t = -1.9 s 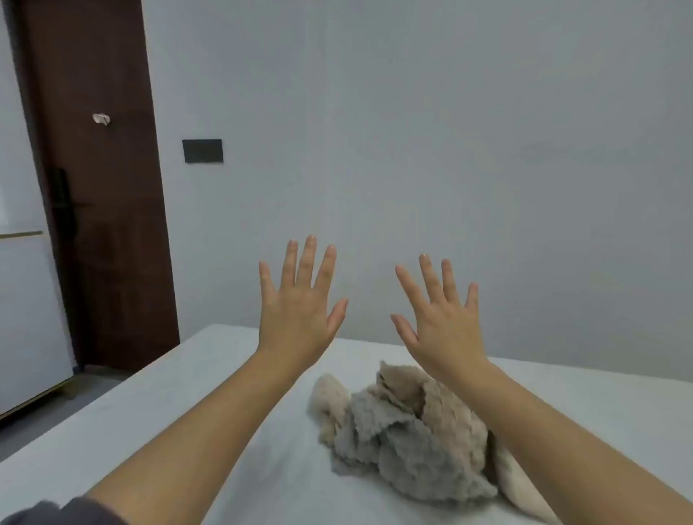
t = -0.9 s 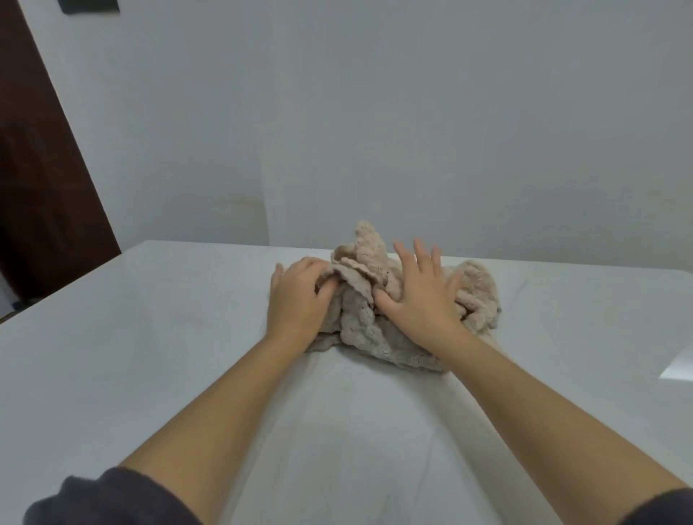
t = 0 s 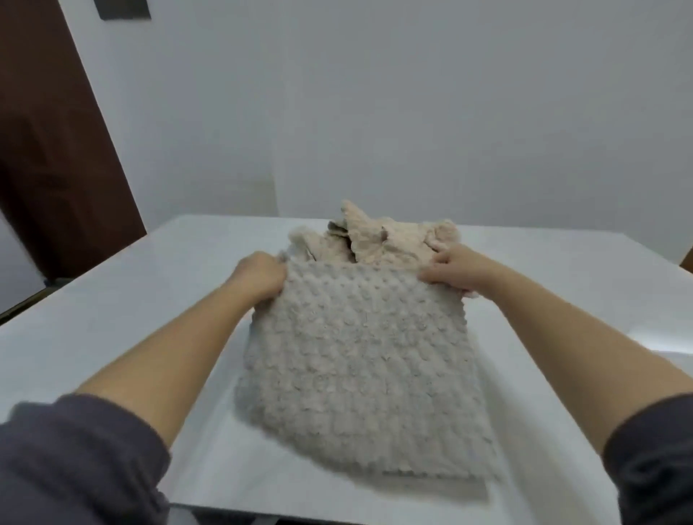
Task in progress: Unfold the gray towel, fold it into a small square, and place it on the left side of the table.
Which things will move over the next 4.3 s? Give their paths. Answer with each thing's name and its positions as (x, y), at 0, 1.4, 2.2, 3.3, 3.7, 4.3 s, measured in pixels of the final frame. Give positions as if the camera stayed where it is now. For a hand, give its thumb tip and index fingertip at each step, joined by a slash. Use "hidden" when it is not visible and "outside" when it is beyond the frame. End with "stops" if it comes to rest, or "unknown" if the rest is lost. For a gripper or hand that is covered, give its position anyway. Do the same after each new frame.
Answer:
gray towel: (366, 368) (360, 378) (366, 367) (355, 366) (353, 346) (349, 336)
left hand: (281, 267)/(274, 283) (282, 354)/(262, 341) (348, 326)/(341, 302) (268, 378)/(265, 387) (274, 311)/(275, 324) (287, 303)/(281, 307)
right hand: (419, 280)/(438, 283) (359, 321)/(369, 296) (361, 328)/(367, 304) (444, 376)/(435, 373) (427, 311)/(437, 328) (411, 306)/(417, 305)

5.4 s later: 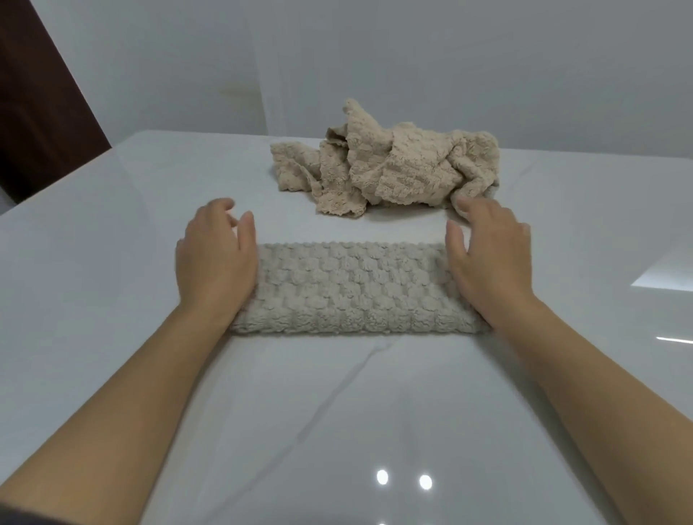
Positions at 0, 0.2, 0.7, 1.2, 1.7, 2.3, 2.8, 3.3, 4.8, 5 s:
gray towel: (355, 288) (355, 288) (355, 288) (355, 288) (351, 288) (348, 287) (388, 258) (403, 284) (343, 300) (352, 296)
left hand: (244, 209)/(233, 204) (353, 266)/(347, 234) (314, 268)/(300, 230) (289, 260)/(278, 240) (281, 250)/(261, 249) (252, 246)/(238, 257) (365, 157)/(372, 204) (387, 260)/(383, 221) (315, 246)/(301, 208) (354, 268)/(345, 239)
right hand: (453, 220)/(455, 203) (376, 276)/(374, 242) (392, 264)/(396, 231) (399, 268)/(404, 238) (350, 272)/(355, 236) (340, 277)/(346, 239) (423, 187)/(371, 212) (408, 246)/(419, 251) (373, 240)/(364, 224) (418, 265)/(405, 251)

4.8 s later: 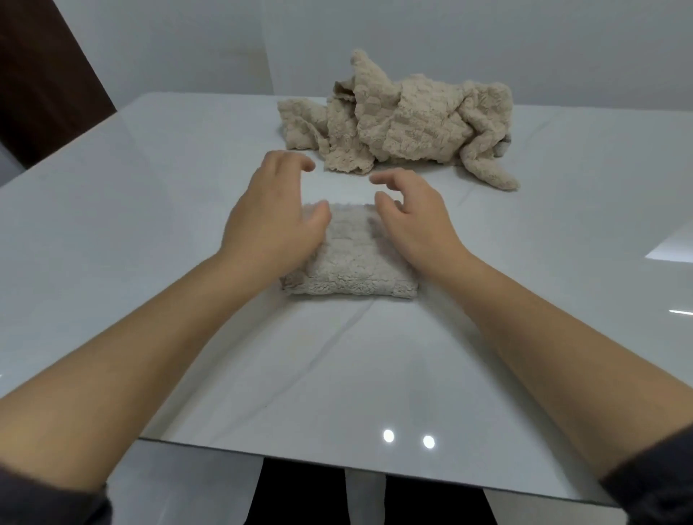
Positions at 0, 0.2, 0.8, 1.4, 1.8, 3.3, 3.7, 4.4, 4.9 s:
gray towel: (350, 251) (359, 248) (355, 251) (358, 251) (357, 249) (346, 256) (338, 255) (342, 254) (318, 245)
left hand: (322, 194)/(308, 158) (360, 221)/(352, 194) (355, 221)/(352, 194) (357, 220)/(352, 194) (356, 219)/(348, 190) (333, 246)/(317, 206) (330, 249)/(314, 207) (333, 272)/(333, 217) (291, 227)/(279, 242)
right hand: (379, 191)/(370, 176) (423, 216)/(411, 203) (379, 253)/(376, 208) (387, 260)/(378, 195) (420, 235)/(404, 198) (354, 242)/(361, 206) (347, 240)/(347, 202) (349, 249)/(352, 207) (329, 242)/(339, 201)

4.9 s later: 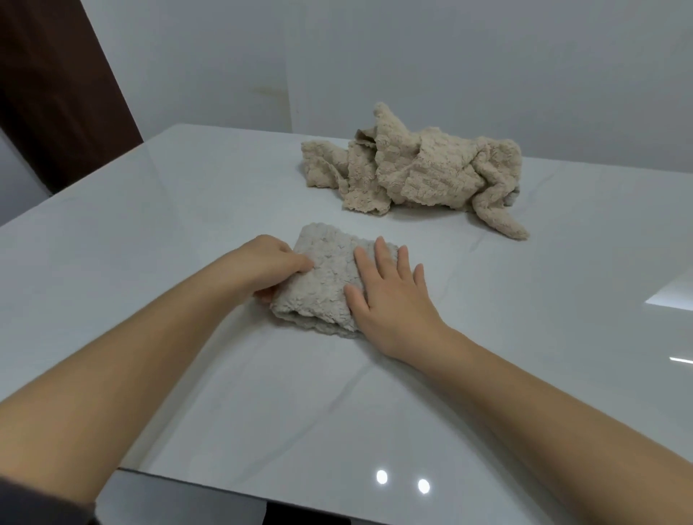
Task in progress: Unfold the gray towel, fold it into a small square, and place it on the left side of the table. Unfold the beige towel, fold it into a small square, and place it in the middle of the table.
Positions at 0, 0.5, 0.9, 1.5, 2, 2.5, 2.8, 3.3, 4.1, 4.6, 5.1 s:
gray towel: (336, 281) (171, 218) (134, 199) (142, 197) (127, 195) stops
beige towel: (427, 166) (427, 166) (427, 166) (427, 166) (427, 166) (421, 163) (410, 159) (381, 172) (373, 278) (380, 293) (378, 292)
left hand: (312, 263)/(299, 277) (125, 198)/(124, 203) (84, 183)/(83, 192) (121, 190)/(115, 171) (273, 183)/(278, 166) (393, 195)/(399, 153) (395, 165)/(393, 167) (384, 77)/(381, 81) (363, 187)/(359, 202) (317, 261)/(284, 258) (242, 142)/(266, 154)
right hand: (349, 281)/(360, 242) (177, 223)/(187, 192) (137, 199)/(147, 174) (149, 199)/(158, 180) (335, 180)/(331, 181) (427, 205)/(419, 178) (427, 191)/(425, 169) (415, 172)/(411, 146) (384, 214)/(390, 175) (475, 227)/(450, 228) (538, 158)/(511, 180)

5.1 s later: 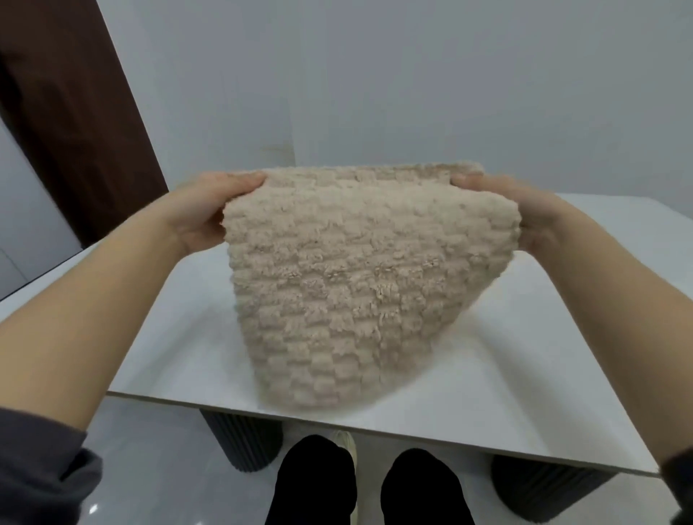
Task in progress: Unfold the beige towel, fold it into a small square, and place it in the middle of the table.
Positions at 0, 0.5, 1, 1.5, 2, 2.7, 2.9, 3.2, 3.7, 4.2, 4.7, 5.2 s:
beige towel: (357, 271) (351, 330) (350, 312) (329, 299) (362, 323) (361, 322) (361, 322) (361, 322) (364, 313) (364, 306) (357, 292) (357, 290)
left hand: (272, 180)/(283, 189) (313, 242)/(302, 222) (345, 276)/(333, 252) (319, 278)/(313, 253) (332, 284)/(326, 256) (324, 303)/(317, 273) (346, 314)/(337, 278) (323, 337)/(310, 298) (327, 356)/(330, 349) (277, 290)/(273, 313) (291, 262)/(291, 257) (293, 256)/(295, 240)
right hand: (451, 182)/(438, 196) (396, 243)/(396, 231) (391, 276)/(397, 260) (352, 284)/(364, 260) (391, 285)/(399, 260) (391, 301)/(397, 275) (379, 311)/(386, 279) (405, 336)/(412, 299) (401, 368)/(388, 344) (441, 290)/(463, 311) (409, 259)/(418, 258) (408, 265)/(410, 238)

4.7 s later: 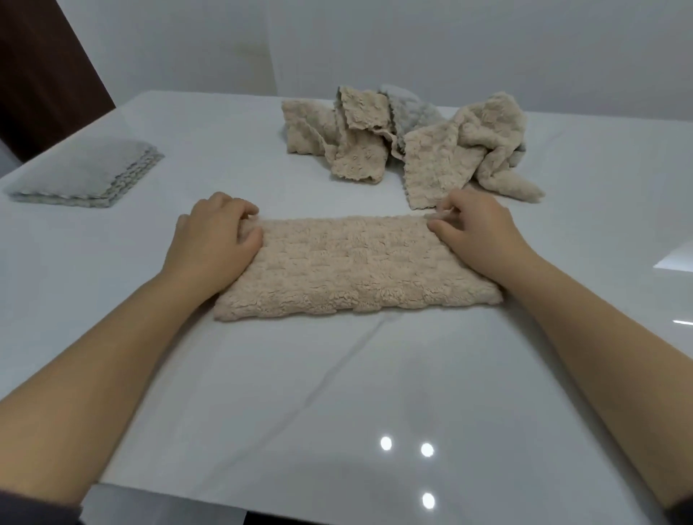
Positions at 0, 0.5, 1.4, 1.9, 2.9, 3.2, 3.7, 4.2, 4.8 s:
beige towel: (352, 266) (352, 265) (354, 246) (345, 271) (344, 260) (344, 259) (343, 319) (347, 318) (343, 323)
left hand: (256, 224)/(257, 216) (257, 217)/(259, 192) (245, 190)/(247, 206) (241, 208)/(240, 226) (332, 248)/(324, 208) (319, 231)/(307, 200) (270, 254)/(266, 279) (344, 325)/(327, 265) (342, 240)/(332, 204)
right hand: (427, 220)/(439, 218) (426, 228)/(429, 188) (447, 187)/(451, 187) (434, 205)/(445, 218) (356, 252)/(363, 211) (365, 231)/(365, 212) (383, 267)/(379, 233) (360, 300)/(358, 243) (366, 240)/(373, 203)

